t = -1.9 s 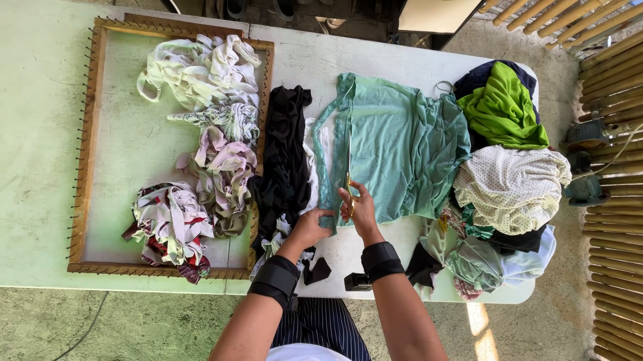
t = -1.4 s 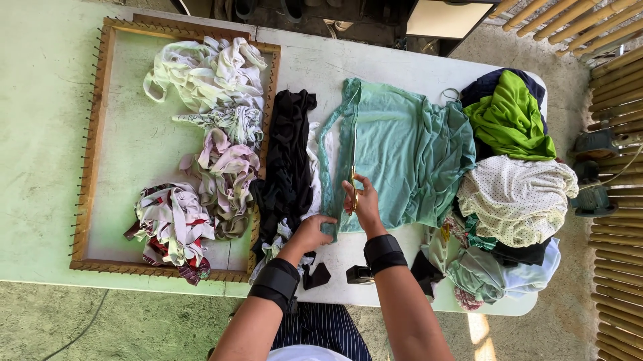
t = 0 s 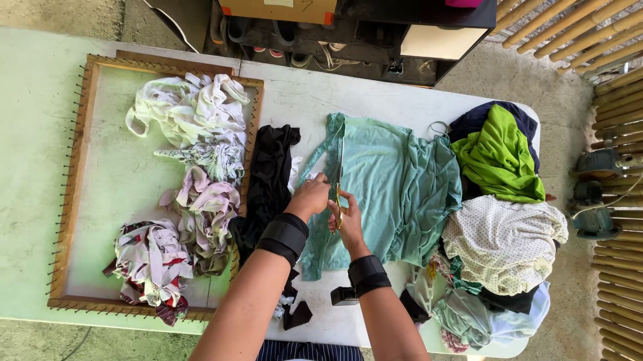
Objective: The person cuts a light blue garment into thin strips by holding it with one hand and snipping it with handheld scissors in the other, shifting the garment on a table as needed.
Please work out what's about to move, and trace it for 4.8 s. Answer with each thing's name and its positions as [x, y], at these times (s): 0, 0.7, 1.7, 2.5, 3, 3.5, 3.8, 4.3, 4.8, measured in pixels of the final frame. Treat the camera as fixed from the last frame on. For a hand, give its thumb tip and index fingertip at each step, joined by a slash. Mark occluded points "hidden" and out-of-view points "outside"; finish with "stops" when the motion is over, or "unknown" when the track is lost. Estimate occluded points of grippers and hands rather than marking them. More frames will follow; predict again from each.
gold-handled scissors: [339, 189] [339, 180] [339, 172] [340, 167] [340, 160] [340, 153] [341, 150] [341, 140] [338, 145]
light blue lace-trimmed strip: [315, 201] [307, 193] [321, 170] stops
left hand: [323, 199]/[328, 190] [320, 199]/[323, 195] [328, 118]/[332, 113] [338, 117]/[334, 113] [337, 120]/[332, 114] [334, 123]/[333, 115] [332, 122]/[332, 116] [334, 126]/[331, 121] [329, 124]/[324, 120]
right hand: [329, 202]/[335, 193] [329, 192]/[336, 184] [330, 183]/[338, 176] [332, 179]/[338, 173] [330, 174]/[339, 167] [333, 163]/[339, 158] [332, 161]/[339, 155] [334, 153]/[340, 147] [330, 158]/[337, 153]

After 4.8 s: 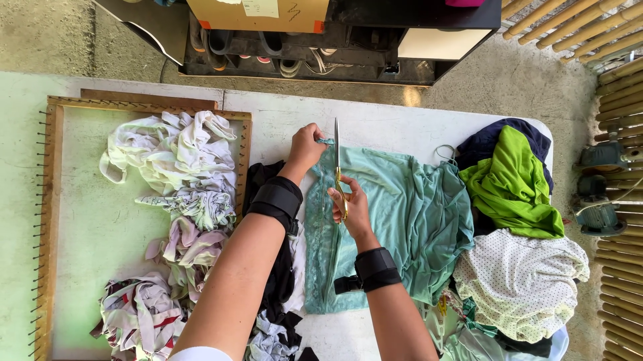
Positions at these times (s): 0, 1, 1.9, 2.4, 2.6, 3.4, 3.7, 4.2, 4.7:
gold-handled scissors: [338, 172] [360, 204] [385, 185] [375, 214] [377, 216] [374, 233] [368, 247] [389, 275] [406, 303]
light blue lace-trimmed strip: [320, 221] [310, 211] [308, 231] stops
left hand: [326, 144]/[320, 139] [302, 264]/[306, 258] [337, 278]/[330, 269] [324, 149]/[326, 147] [334, 153]/[332, 147] [317, 175]/[333, 152] [317, 240]/[326, 231] [324, 284]/[338, 275] [316, 285]/[315, 275]
right hand: [329, 189]/[337, 179] [345, 226]/[362, 203] [373, 208]/[387, 186] [366, 238]/[379, 216] [367, 238]/[382, 217] [364, 256]/[378, 233] [359, 271]/[371, 247] [374, 292]/[392, 272] [393, 312]/[409, 290]

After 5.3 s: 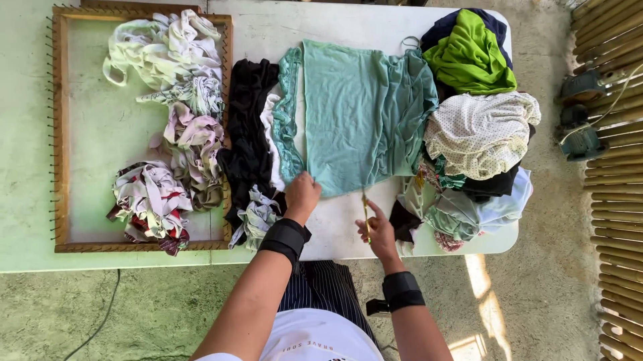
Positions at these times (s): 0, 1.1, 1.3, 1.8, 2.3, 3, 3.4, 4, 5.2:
gold-handled scissors: [364, 201] [345, 240] [344, 238] [337, 232] [328, 210] [330, 211] [329, 211] [330, 209] [328, 186]
light blue garment: [366, 116] [365, 107] [367, 108] [367, 107] stops
light blue lace-trimmed strip: [285, 118] [285, 118] [286, 107] stops
left hand: [316, 183]/[310, 184] [317, 180]/[308, 173] [304, 179]/[285, 152] [317, 184]/[308, 184] [319, 188]/[318, 167] [319, 190]/[308, 154] stops
right hand: [358, 222]/[369, 201] [343, 261]/[346, 248] [342, 259]/[345, 246] [332, 249]/[335, 238] [322, 225]/[326, 217] [322, 225]/[328, 217] [321, 225]/[327, 218] [323, 222]/[326, 216] [318, 199]/[331, 196]

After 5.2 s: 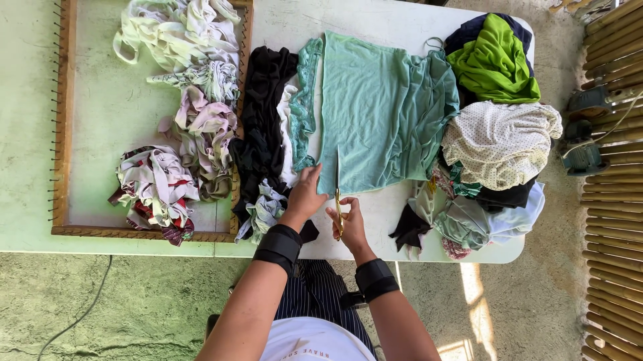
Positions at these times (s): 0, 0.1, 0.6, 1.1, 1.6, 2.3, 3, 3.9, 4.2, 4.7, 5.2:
gold-handled scissors: [338, 195] [337, 194] [336, 177] [338, 161] [338, 154] [338, 136] [339, 117] [341, 93] [343, 83] [345, 61] [344, 58]
left hand: [327, 197]/[321, 161] [325, 190]/[322, 164] [321, 185]/[326, 169] [321, 168]/[326, 154] [321, 151]/[328, 136] [323, 138]/[327, 124] [326, 128]/[327, 113] [321, 125]/[326, 116] stops
right hand: [328, 208]/[340, 205] [327, 208]/[340, 205] [327, 189]/[340, 189] [329, 171]/[340, 173] [330, 166]/[342, 168] [330, 148]/[343, 150] [331, 125]/[343, 130] [332, 101]/[346, 107] [334, 89]/[347, 96] [335, 70]/[349, 79] [333, 63]/[347, 73]

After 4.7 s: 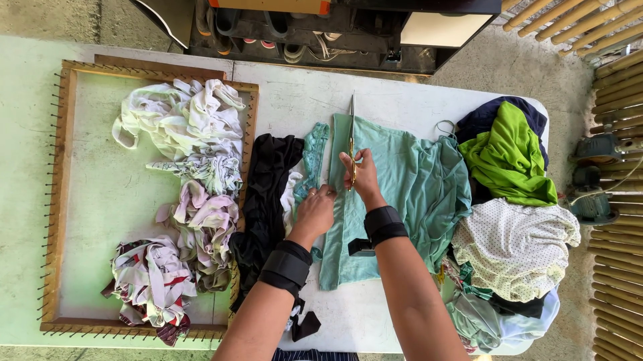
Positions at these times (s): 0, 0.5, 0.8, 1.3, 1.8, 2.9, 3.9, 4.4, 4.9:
gold-handled scissors: [353, 143] [351, 140] [356, 148] [355, 202] [347, 209] [377, 192] [407, 192] [421, 199] [405, 187]
light blue lace-trimmed strip: [309, 180] [309, 180] [309, 180] [312, 209] [305, 214] [350, 192] [368, 194] [423, 131] [453, 140]
left hand: [326, 208]/[335, 197] [324, 209]/[334, 197] [318, 200]/[320, 183] [312, 182]/[309, 174] [313, 197]/[306, 186] [354, 191]/[350, 186] [361, 193]/[363, 180] [411, 133]/[403, 117] [388, 170]/[395, 149]
right hand: [342, 154]/[356, 159] [340, 146]/[355, 153] [343, 158]/[359, 158] [343, 222]/[359, 203] [343, 236]/[356, 201] [362, 222]/[376, 196] [383, 218]/[401, 194] [398, 216]/[416, 200] [392, 202]/[407, 187]

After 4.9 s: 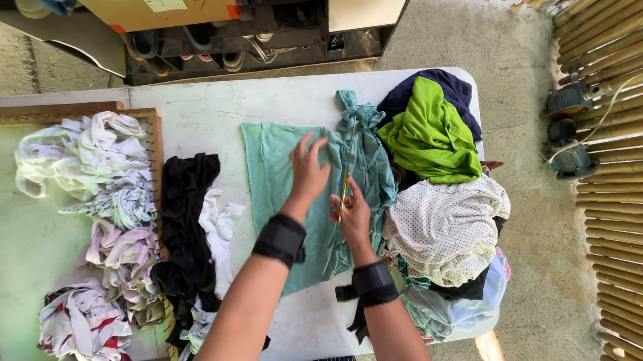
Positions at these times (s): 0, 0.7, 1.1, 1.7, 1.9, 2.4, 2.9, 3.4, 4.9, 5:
gold-handled scissors: [345, 179] [304, 207] [267, 198] [304, 185] [306, 175] [321, 234] [321, 319] [308, 308] [306, 297] [307, 298]
light blue garment: [323, 201] [323, 201] [323, 201] [333, 205] [340, 209] [329, 203] [337, 205] stops
plain light blue fabric strip: [258, 201] [258, 201] [254, 219] [245, 227] stops
left hand: [324, 164]/[324, 141] [279, 261]/[281, 250] [265, 277]/[267, 270] [296, 275]/[289, 275] [295, 275]/[287, 271] [288, 269]/[288, 259] [297, 264]/[296, 254] [296, 263]/[296, 247] stops
right hand: [331, 197]/[349, 178] [299, 232]/[307, 204] [267, 214]/[268, 190] [299, 205]/[307, 180] [303, 192]/[308, 169] [311, 254]/[326, 230] [314, 346]/[324, 319] [299, 333]/[310, 308] [296, 321]/[308, 301] [295, 322]/[308, 302]

